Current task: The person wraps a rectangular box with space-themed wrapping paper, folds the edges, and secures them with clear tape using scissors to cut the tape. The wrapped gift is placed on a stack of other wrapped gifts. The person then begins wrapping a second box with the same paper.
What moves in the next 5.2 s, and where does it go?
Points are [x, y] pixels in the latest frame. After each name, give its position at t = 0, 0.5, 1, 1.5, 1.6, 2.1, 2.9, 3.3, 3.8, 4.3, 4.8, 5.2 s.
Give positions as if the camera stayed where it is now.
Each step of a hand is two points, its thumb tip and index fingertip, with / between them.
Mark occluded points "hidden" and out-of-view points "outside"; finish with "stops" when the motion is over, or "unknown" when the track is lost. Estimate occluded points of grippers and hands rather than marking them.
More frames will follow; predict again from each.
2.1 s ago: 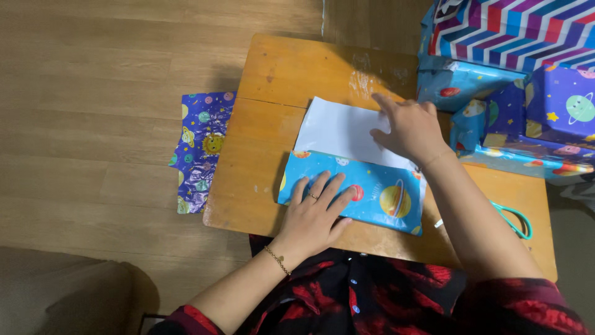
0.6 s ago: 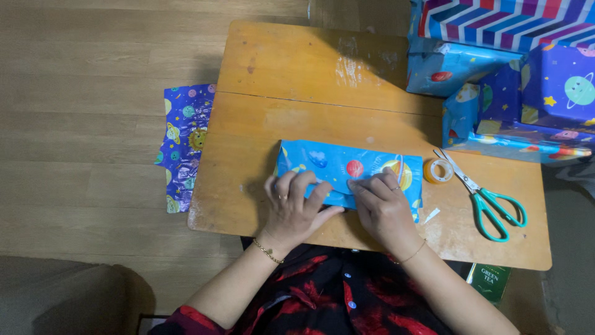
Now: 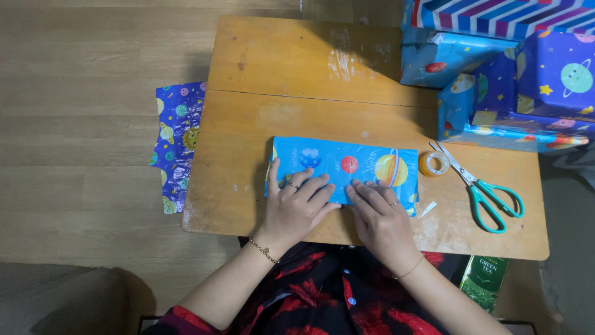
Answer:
left hand: [337, 207]/[329, 189] [302, 177]/[293, 152] [283, 149]/[268, 122] [276, 143]/[262, 114] [276, 140]/[260, 113] [279, 147]/[264, 110] [281, 131]/[283, 110] [290, 157]/[273, 128] [287, 167]/[276, 130] [285, 168]/[268, 125] [335, 205]/[337, 184] [334, 208]/[335, 187]
right hand: [354, 208]/[349, 187] [357, 208]/[350, 189] [358, 207]/[351, 190] [358, 207]/[352, 190] [357, 207]/[352, 190] [358, 208]/[353, 191] [357, 208]/[352, 191] [357, 206]/[352, 190] [353, 209]/[352, 188] [359, 207]/[351, 191] [358, 209]/[352, 194] [367, 208]/[364, 184]

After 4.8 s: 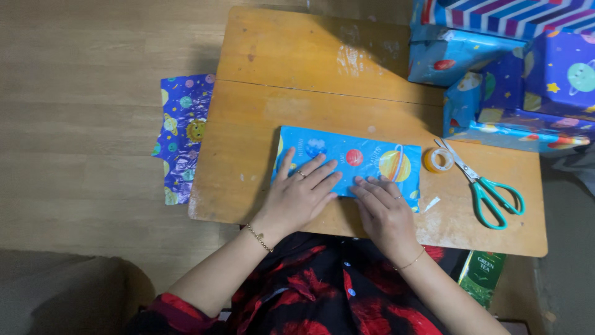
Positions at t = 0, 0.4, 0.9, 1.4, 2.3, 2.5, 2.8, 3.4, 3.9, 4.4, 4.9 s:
box in light blue planet wrapping paper: [348, 167] [347, 167] [348, 166] [350, 166] [350, 167] [355, 167] [348, 166] [347, 168] [346, 167] [346, 169] [332, 158]
left hand: [336, 196]/[339, 175] [335, 199]/[337, 177] [335, 199]/[336, 178] [336, 188]/[345, 159] [331, 154]/[337, 149] [329, 168]/[332, 163] [319, 184]/[323, 176] [324, 197]/[321, 182] [317, 198]/[321, 183] [328, 179]/[318, 142] [334, 158]/[320, 118]
right hand: [359, 200]/[353, 185] [368, 200]/[365, 175] [368, 200]/[367, 177] [360, 210]/[352, 196] [341, 223]/[337, 191] [341, 214]/[338, 181] [345, 209]/[340, 187] [360, 204]/[355, 183] [361, 208]/[353, 187] [367, 208]/[354, 188] [359, 193]/[343, 177]

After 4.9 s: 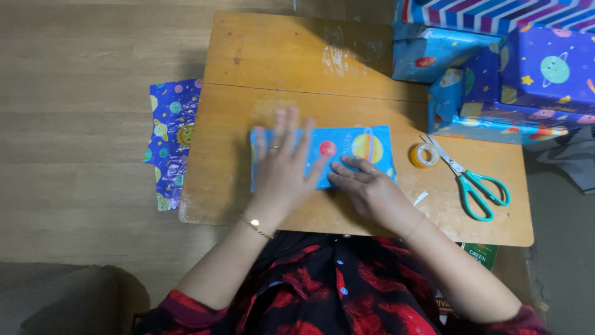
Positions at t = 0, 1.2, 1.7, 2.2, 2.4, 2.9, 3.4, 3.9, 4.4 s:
box in light blue planet wrapping paper: [323, 159] [305, 142] stops
roll of clear yellowish tape: [424, 155] [347, 161] [316, 131] [367, 178] [367, 185] [366, 193] [364, 202] [368, 196] [367, 179]
left hand: [324, 159]/[308, 120] [343, 168]/[340, 159] [311, 138]/[322, 125] [351, 188]/[370, 182] [353, 196]/[366, 196] [353, 204]/[356, 208] [361, 203]/[372, 206] [366, 208]/[370, 206] [376, 198]/[368, 184]
right hand: [350, 192]/[334, 177] [360, 166]/[351, 139] [372, 155]/[367, 152] [376, 171]/[372, 154] [377, 180]/[371, 165] [374, 194]/[375, 178] [368, 205]/[367, 193] [380, 193]/[375, 182] [384, 187]/[389, 178]

